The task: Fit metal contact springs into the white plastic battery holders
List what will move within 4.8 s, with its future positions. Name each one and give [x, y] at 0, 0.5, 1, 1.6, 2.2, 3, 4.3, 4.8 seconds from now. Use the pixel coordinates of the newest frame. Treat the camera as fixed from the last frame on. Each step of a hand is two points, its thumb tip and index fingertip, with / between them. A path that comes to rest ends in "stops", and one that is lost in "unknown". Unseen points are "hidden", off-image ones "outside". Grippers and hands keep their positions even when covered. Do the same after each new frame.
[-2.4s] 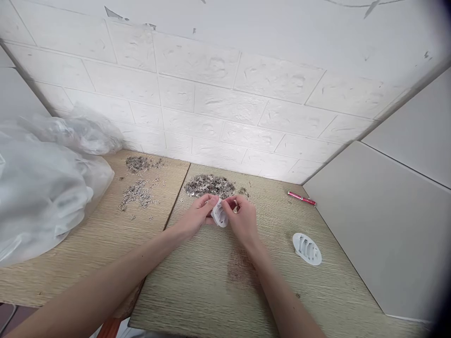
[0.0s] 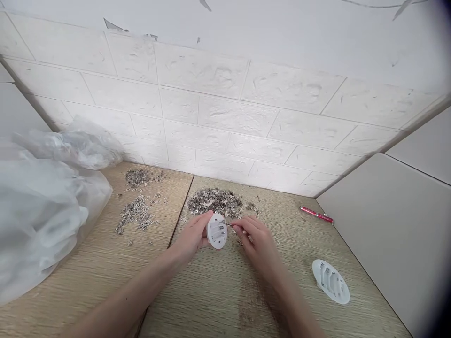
white round battery holder: [217, 231] [217, 232] [218, 232] [224, 231] [217, 230] [222, 234] [227, 236] [221, 228]
metal tweezers: [237, 228] [236, 229] [237, 231] [241, 230] [241, 231] [242, 230] [242, 229] [246, 226]
right hand: [237, 225]/[231, 227] [237, 228]/[229, 227] [235, 229]/[227, 228] [238, 228]/[229, 225] [238, 227]/[230, 226] [232, 225]/[231, 230] [233, 225]/[235, 238] [241, 224]/[236, 225]

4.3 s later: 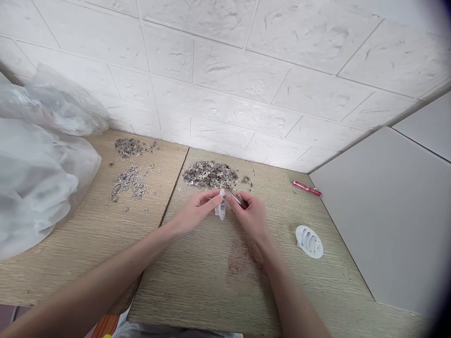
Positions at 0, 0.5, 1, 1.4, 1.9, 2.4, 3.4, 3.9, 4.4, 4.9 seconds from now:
white round battery holder: [221, 205] [216, 198] [215, 195] [215, 197] [215, 198] stops
left hand: [225, 195]/[232, 196] [212, 182]/[223, 190] [212, 181]/[222, 189] [212, 181]/[220, 191] [213, 183]/[220, 192] [212, 183]/[218, 194] [215, 183]/[221, 194] [216, 184]/[221, 196] [214, 183]/[223, 191] [217, 184]/[224, 193]
right hand: [227, 195]/[229, 206] [235, 195]/[230, 195] [231, 195]/[227, 196] [235, 195]/[228, 193] [227, 198]/[220, 195] [227, 199]/[220, 195] [237, 198]/[227, 195] [234, 201]/[224, 195] stops

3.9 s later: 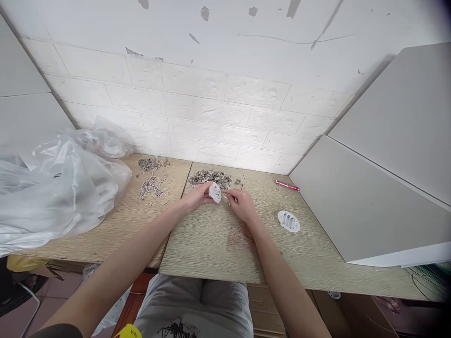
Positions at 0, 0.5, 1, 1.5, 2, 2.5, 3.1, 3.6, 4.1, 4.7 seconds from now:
left hand: [214, 182]/[218, 189] [213, 181]/[220, 186] [215, 181]/[221, 188] [215, 182]/[221, 190] [215, 181]/[220, 190] [217, 183]/[221, 192] [219, 184]/[221, 195] [222, 186]/[222, 198] [220, 186]/[223, 191] [216, 185]/[219, 185]

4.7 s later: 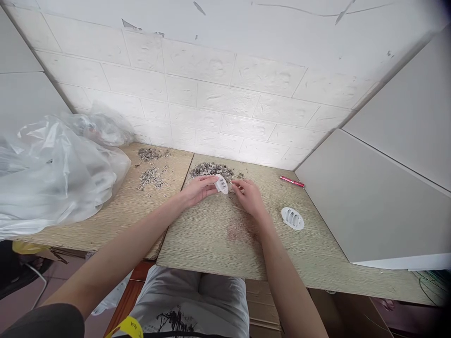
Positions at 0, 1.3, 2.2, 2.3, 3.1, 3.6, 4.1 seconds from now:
white round battery holder: [222, 184] [227, 189] [221, 201] [219, 200] [200, 226] stops
left hand: [219, 178]/[222, 178] [224, 185]/[228, 176] [224, 192]/[221, 192] [221, 193]/[220, 193] [202, 218]/[204, 222] [202, 220]/[205, 224] [203, 218]/[207, 221]
right hand: [233, 186]/[229, 184] [231, 181]/[233, 186] [222, 190]/[226, 195] [222, 189]/[226, 196] [231, 183]/[232, 190] [230, 183]/[230, 190] [232, 183]/[229, 186]

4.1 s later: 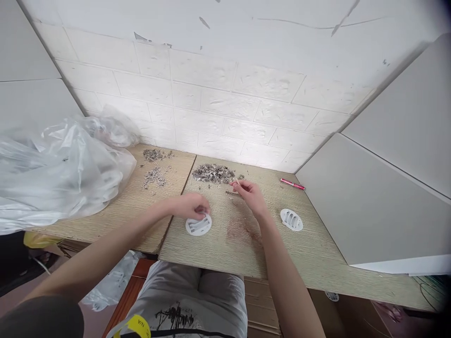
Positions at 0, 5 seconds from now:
left hand: [204, 216]/[207, 219] [164, 192]/[170, 192]
right hand: [232, 183]/[230, 186] [293, 215]/[295, 221]

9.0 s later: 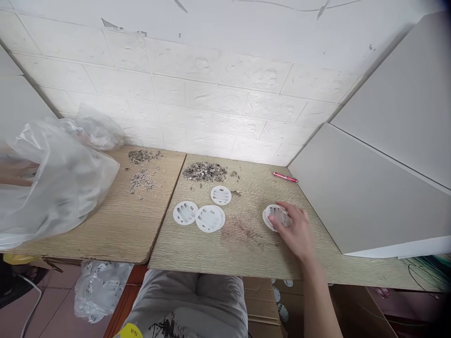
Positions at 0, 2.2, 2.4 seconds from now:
white round battery holder: [276, 218] [299, 208] [300, 209]
right hand: [271, 215]/[275, 204] [289, 213]/[286, 212] [290, 213]/[286, 212]

